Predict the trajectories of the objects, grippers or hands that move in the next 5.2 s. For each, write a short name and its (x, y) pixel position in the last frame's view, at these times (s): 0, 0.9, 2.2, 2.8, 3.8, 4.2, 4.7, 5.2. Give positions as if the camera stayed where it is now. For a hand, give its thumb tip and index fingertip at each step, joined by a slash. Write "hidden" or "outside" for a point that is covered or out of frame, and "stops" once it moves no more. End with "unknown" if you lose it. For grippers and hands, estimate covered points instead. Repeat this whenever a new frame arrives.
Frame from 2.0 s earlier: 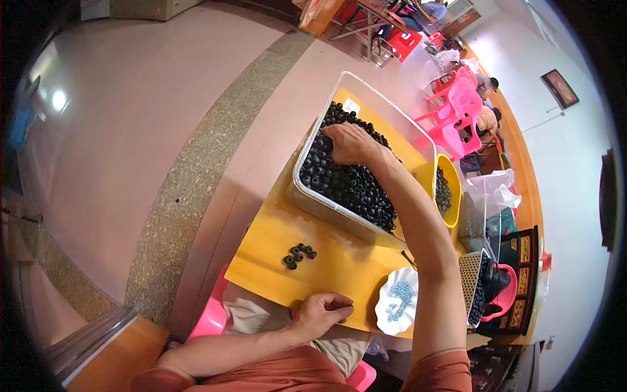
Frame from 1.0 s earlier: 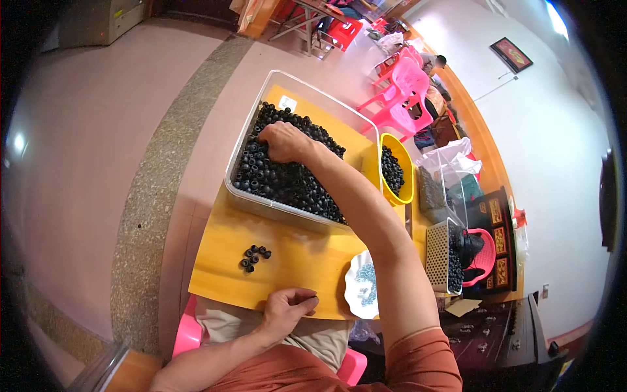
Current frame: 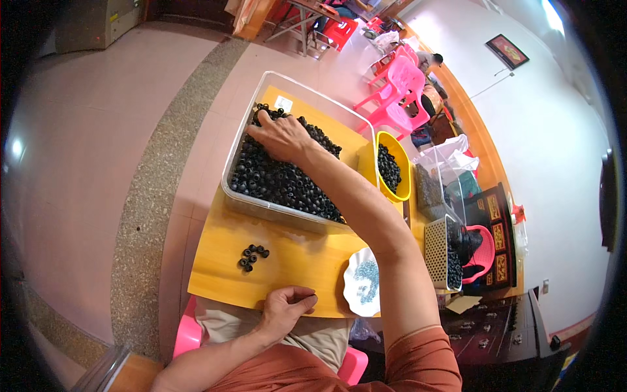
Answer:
handful of small black plastic parts: hidden hidden (280, 139) (297, 154) (300, 150) (304, 141) (318, 251) (289, 256)
left hand: (314, 298)/(313, 294) (314, 299)/(314, 295) (315, 295)/(316, 292) (315, 293)/(315, 289) (314, 293)/(314, 289) (314, 293)/(315, 288) (296, 277)/(294, 272) (288, 274)/(285, 268)
right hand: (265, 136)/(266, 135) (275, 157)/(266, 151) (277, 150)/(277, 145) (286, 146)/(286, 144) (283, 130)/(293, 146) (293, 129)/(306, 151) (300, 243)/(315, 248) (284, 255)/(294, 254)

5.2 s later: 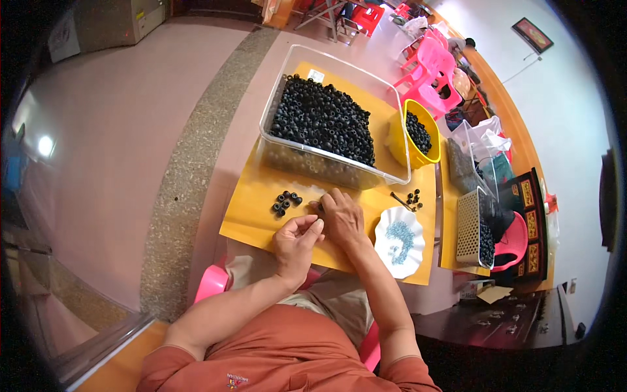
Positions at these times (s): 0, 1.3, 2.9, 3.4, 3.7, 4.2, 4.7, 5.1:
handful of small black plastic parts: (320, 207) (328, 212) (334, 214) stops
left hand: (318, 223)/(316, 218) (318, 221)/(316, 217) (304, 197)/(303, 195) (309, 201)/(306, 197) (312, 205)/(310, 200) (319, 211)/(316, 206) (322, 215)/(319, 210) (324, 219)/(323, 215)
right hand: (316, 207)/(326, 207) (322, 210)/(325, 201) (348, 235)/(353, 226) (340, 229)/(344, 224) (343, 230)/(346, 227) (346, 235)/(347, 230) stops

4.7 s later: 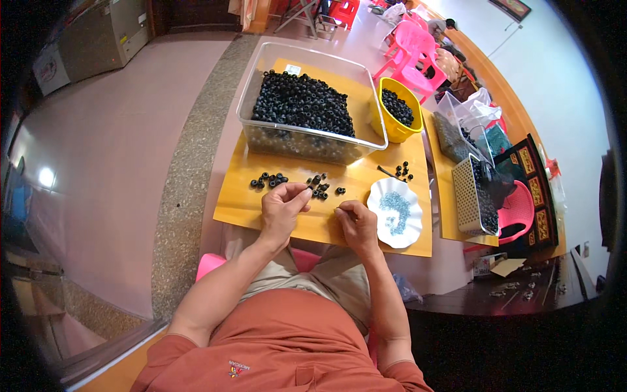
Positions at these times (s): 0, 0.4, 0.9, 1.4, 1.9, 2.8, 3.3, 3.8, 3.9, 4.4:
left hand: (308, 192)/(306, 188) (311, 195)/(310, 192) (315, 198)/(315, 193) (318, 202)/(319, 197) (323, 208)/(325, 203) (328, 214)/(330, 211) stops

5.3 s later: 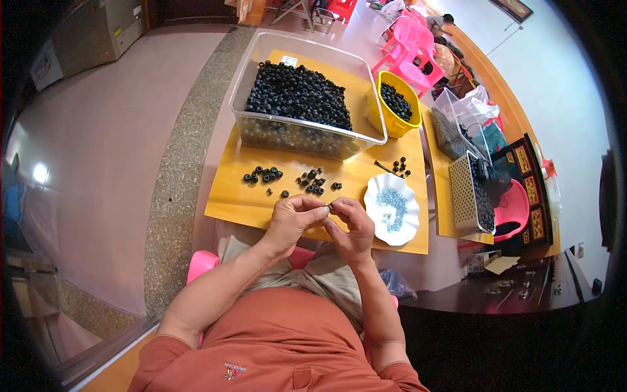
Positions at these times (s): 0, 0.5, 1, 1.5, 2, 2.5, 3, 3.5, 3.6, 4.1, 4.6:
small black plastic ring: (329, 207) (329, 209) (326, 209) (326, 208) (328, 209) (329, 208) (333, 208) (336, 209) (336, 210) (345, 203) (426, 125)
right hand: (327, 220)/(335, 206) (326, 221)/(334, 207) (321, 221)/(329, 207) (325, 219)/(331, 205) (326, 217)/(333, 204) (328, 217)/(334, 205) (331, 216)/(340, 204) (333, 215)/(342, 206) (334, 215)/(343, 206) (345, 208)/(355, 198) (421, 128)/(428, 123)

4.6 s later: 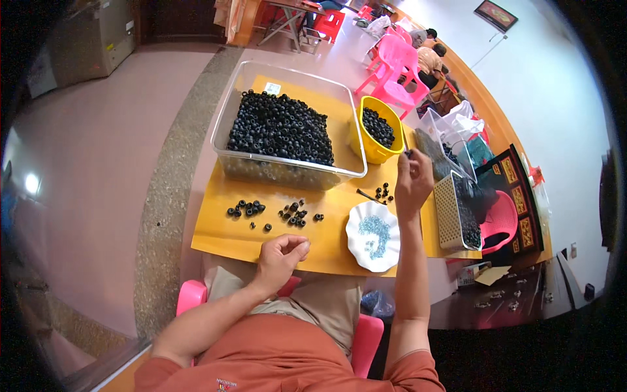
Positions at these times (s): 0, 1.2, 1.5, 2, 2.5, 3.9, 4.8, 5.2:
small black plastic ring: (318, 218) (318, 218) (315, 217) (312, 218) (318, 218) (304, 212) (303, 232) (302, 231)
left hand: (305, 245)/(307, 243) (315, 256)/(315, 251) (315, 255)/(314, 250) (314, 254)/(314, 250) (315, 253)/(315, 249) (308, 241)/(310, 239) (298, 231)/(303, 229) (300, 233)/(304, 230)
right hand: (403, 157)/(409, 151) (325, 224)/(324, 212) (328, 224)/(324, 214) (317, 223)/(317, 217) (316, 222)/(317, 213) (308, 216)/(308, 211) (307, 240)/(305, 227) (312, 239)/(308, 229)

